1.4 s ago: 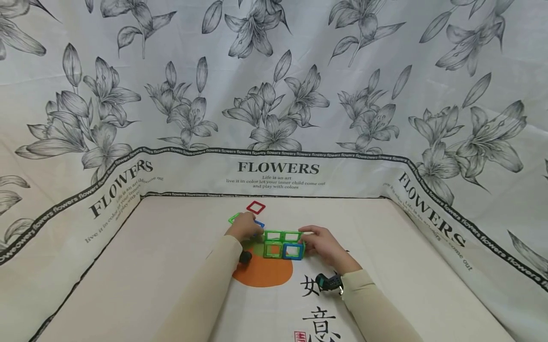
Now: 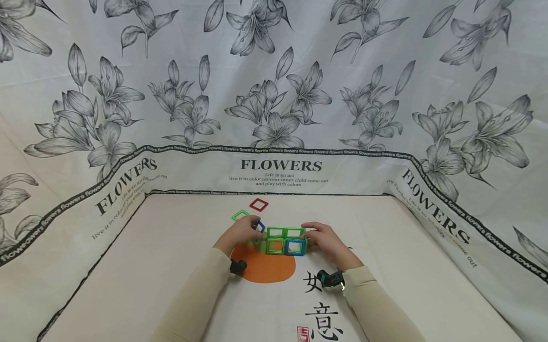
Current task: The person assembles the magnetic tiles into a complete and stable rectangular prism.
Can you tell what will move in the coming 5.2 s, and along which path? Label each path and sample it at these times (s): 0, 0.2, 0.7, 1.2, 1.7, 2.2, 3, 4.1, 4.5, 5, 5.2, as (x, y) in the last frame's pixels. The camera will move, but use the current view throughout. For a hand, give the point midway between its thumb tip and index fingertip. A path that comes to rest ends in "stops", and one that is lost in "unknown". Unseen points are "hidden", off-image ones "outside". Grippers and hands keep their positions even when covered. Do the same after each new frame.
blue square magnetic tile: (259, 227) (260, 230) (262, 233) (264, 236) (265, 239) (266, 238) hidden hidden hidden hidden hidden
left hand: (271, 227) (271, 230) (272, 235) (275, 237) (277, 237) (277, 237) (279, 232) stops

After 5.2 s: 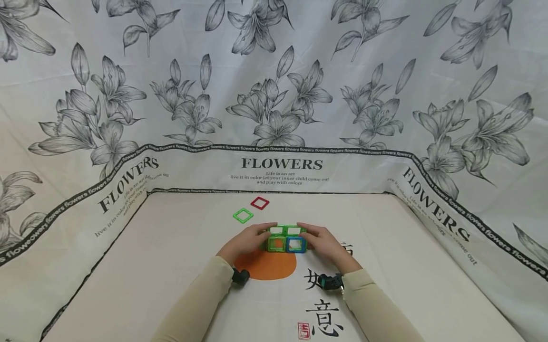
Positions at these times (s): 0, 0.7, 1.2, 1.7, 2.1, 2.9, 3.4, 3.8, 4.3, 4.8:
green square magnetic tile: (243, 216) (243, 216) (243, 216) (245, 215) (247, 214) (246, 213) (246, 214) (245, 213) (246, 212) (253, 210)
left hand: (283, 228) (283, 228) (282, 226) (268, 213) (255, 212) (253, 214) (253, 215) (254, 214) (255, 212) (261, 211)

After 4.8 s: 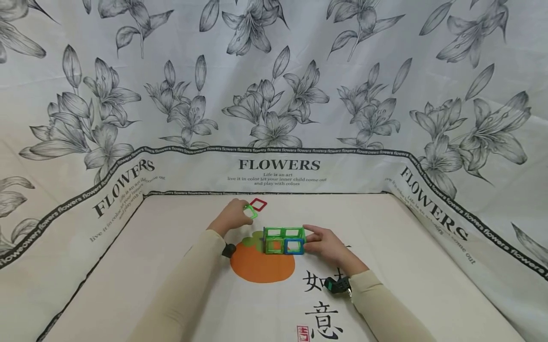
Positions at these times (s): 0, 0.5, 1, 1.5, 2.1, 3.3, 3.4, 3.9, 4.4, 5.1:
green square magnetic tile: (250, 212) (257, 216) (265, 220) (273, 226) (280, 229) (291, 231) stops
left hand: (259, 213) (266, 216) (275, 220) (284, 227) (291, 232) (302, 233) (303, 234) stops

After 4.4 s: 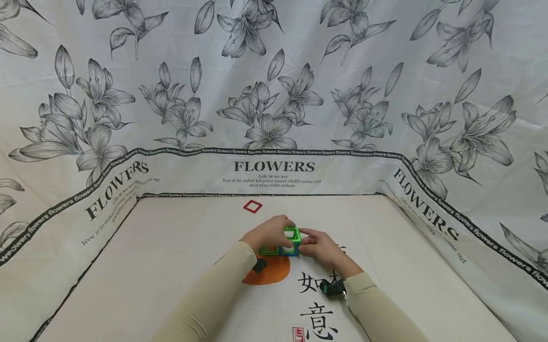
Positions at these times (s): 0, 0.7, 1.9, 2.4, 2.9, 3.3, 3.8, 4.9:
left hand: (302, 236) (302, 235) (283, 218) (276, 214) (270, 211) (269, 213) (264, 215) (261, 215)

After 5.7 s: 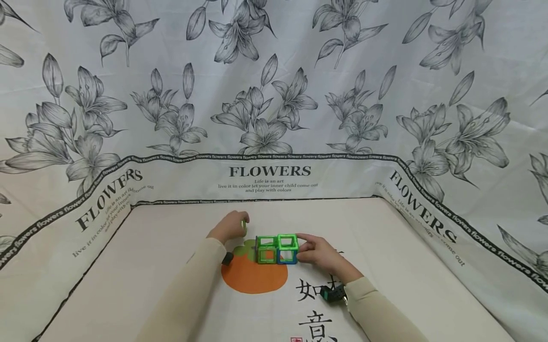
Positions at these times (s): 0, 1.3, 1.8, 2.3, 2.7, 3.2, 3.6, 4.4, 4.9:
red and green square magnetic tile: (243, 225) (243, 218) (247, 220) (251, 224) (254, 229) (259, 235) (261, 237) (265, 239) (265, 240)
left hand: (254, 228) (253, 217) (257, 219) (263, 225) (266, 230) (270, 236) (274, 240) (277, 240) (278, 241)

